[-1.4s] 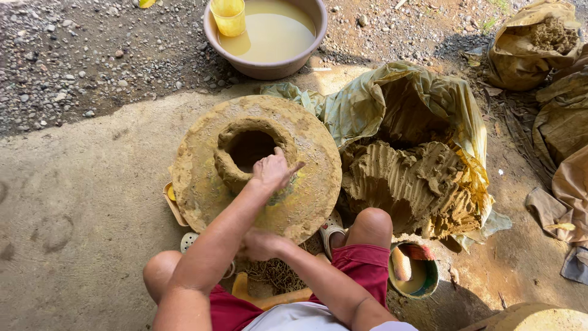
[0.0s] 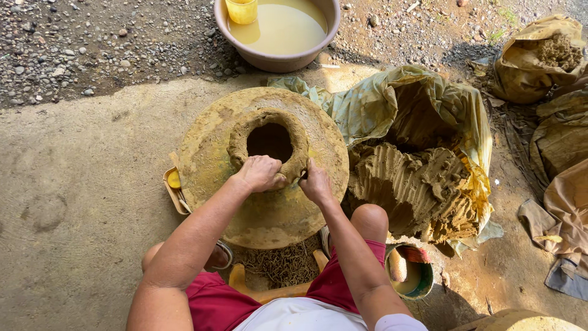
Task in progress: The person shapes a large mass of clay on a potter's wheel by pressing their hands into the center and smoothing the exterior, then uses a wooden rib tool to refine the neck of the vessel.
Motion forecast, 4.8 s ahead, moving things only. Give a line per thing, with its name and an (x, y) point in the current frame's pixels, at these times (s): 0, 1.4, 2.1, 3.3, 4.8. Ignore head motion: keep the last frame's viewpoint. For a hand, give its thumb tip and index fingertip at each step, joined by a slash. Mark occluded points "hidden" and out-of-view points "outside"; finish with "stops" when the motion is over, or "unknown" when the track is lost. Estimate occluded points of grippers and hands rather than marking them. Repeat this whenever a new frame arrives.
left hand: (284, 179)/(274, 171) (279, 192)/(279, 181) (288, 187)/(286, 145) (298, 188)/(298, 133) (297, 174)/(297, 133)
right hand: (304, 179)/(308, 167) (281, 206)/(292, 170) (313, 182)/(332, 163) (319, 187)/(340, 177) (225, 232)/(235, 229)

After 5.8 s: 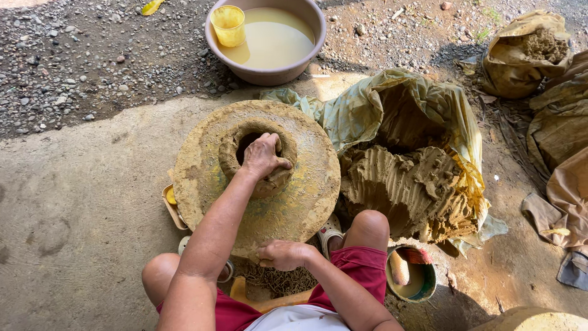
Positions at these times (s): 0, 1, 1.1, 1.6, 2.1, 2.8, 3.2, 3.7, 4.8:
left hand: (291, 166)/(275, 147) (253, 153)/(231, 128) (251, 149)/(223, 126) (250, 142)/(219, 117) (273, 144)/(265, 118) (267, 135)/(280, 104) (271, 142)/(277, 103) (275, 141)/(288, 99) (270, 125)/(284, 94)
right hand: (260, 266)/(263, 260) (405, 147)/(406, 155) (385, 154)/(395, 154) (299, 175)/(305, 149) (317, 198)/(328, 203) (320, 186)/(328, 172) (303, 210)/(317, 206) (314, 194)/(326, 173) (324, 190)/(327, 189)

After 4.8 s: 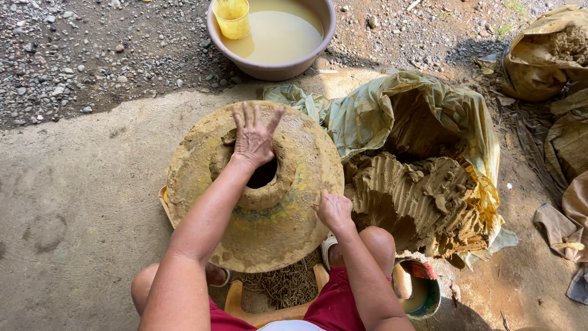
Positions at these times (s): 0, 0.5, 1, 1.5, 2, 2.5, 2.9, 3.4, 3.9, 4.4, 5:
left hand: (265, 135)/(278, 105) (267, 135)/(285, 113) (268, 131)/(290, 114) (272, 138)/(291, 112) (271, 137)/(289, 118) (269, 142)/(291, 118) (271, 139)/(278, 107) (272, 138)/(294, 121) (270, 143)/(293, 123) (268, 143)/(288, 111) (264, 135)/(280, 110)
right hand: (323, 202)/(326, 200) (313, 208)/(326, 198) (312, 205)/(327, 196) (324, 195)/(332, 178) (321, 194)/(333, 171) (319, 199)/(335, 189) (320, 204)/(327, 197) (316, 201)/(330, 184) (320, 193)/(336, 174) (324, 208)/(325, 196) (325, 203)/(326, 195)

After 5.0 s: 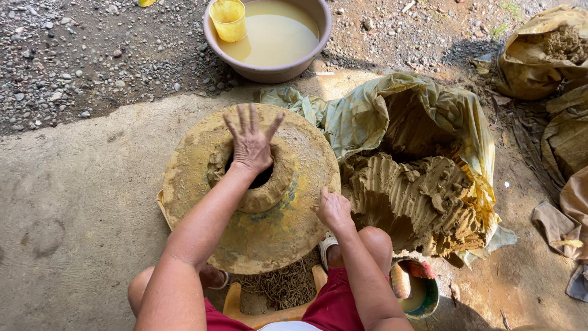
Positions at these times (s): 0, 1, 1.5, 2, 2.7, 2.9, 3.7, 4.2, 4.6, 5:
left hand: (263, 138)/(278, 113) (258, 137)/(276, 111) (256, 142)/(271, 112) (249, 139)/(245, 106) (181, 196)/(162, 195) (185, 199)/(161, 207) (167, 211)/(156, 224) (218, 242)/(206, 242) (186, 220)/(176, 225) (179, 219)/(173, 224)
right hand: (324, 205)/(325, 196) (311, 202)/(323, 190) (316, 196)/(330, 184) (315, 205)/(326, 180) (282, 144)/(281, 141) (286, 147)/(287, 144) (291, 150)/(292, 147) stops

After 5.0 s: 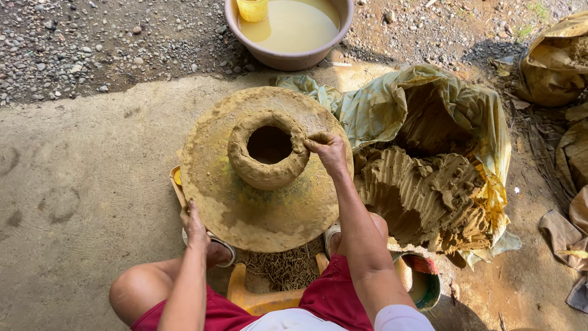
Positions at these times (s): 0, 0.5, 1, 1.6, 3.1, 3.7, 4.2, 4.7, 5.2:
clay vessel: (268, 150) (267, 150) (268, 150) (263, 156) (266, 155) (273, 159) (273, 159) (273, 159) (270, 164)
left hand: (192, 199)/(185, 205) (239, 233)/(222, 243) (231, 234)/(218, 246) (205, 220)/(197, 223) (210, 211)/(191, 217) (206, 205)/(187, 210) (198, 189)/(184, 195) (214, 170)/(209, 156) (231, 158)/(231, 145)
right hand: (306, 144)/(308, 140) (304, 144)/(306, 138) (306, 148)/(308, 142) (324, 159)/(330, 144) (232, 168)/(234, 160) (328, 182)/(324, 174) outside (348, 174)/(348, 162) (249, 152)/(251, 147)

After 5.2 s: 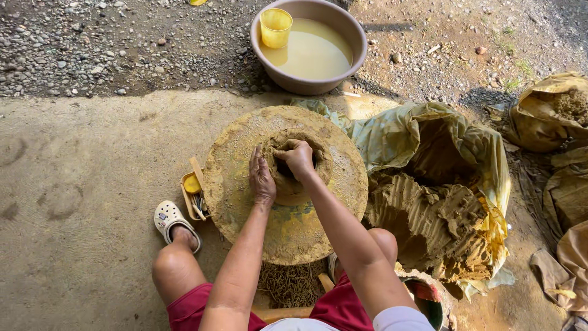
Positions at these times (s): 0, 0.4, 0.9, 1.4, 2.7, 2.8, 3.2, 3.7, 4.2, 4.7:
round potter's wheel: (285, 186) (285, 186) (285, 186) (285, 186) (285, 186) (285, 186) (285, 186) (282, 177) (279, 202) (284, 188)
clay vessel: (295, 167) (296, 166) (297, 167) (298, 167) (179, 148) (179, 148) (179, 148) (179, 148) (300, 183) (299, 166)
small muddy wet cloth: hidden hidden hidden hidden hidden hidden hidden hidden (332, 198) (317, 137)
left hand: (260, 157)/(259, 146) (261, 157)/(260, 145) (260, 159)/(260, 144) (249, 160)/(256, 151) (107, 222)/(80, 225) (153, 214)/(132, 211) (222, 214)/(218, 203) (225, 218)/(199, 206) (216, 186)/(204, 185) (226, 219)/(222, 219)
right hand: (276, 154)/(278, 149) (287, 176)/(284, 172) (278, 151)/(278, 146) (284, 134)/(287, 127) (388, 221)/(389, 221) (375, 232)/(376, 231) (382, 283)/(384, 285) (405, 296)/(403, 293) (324, 223)/(319, 189) (308, 144)/(318, 114)

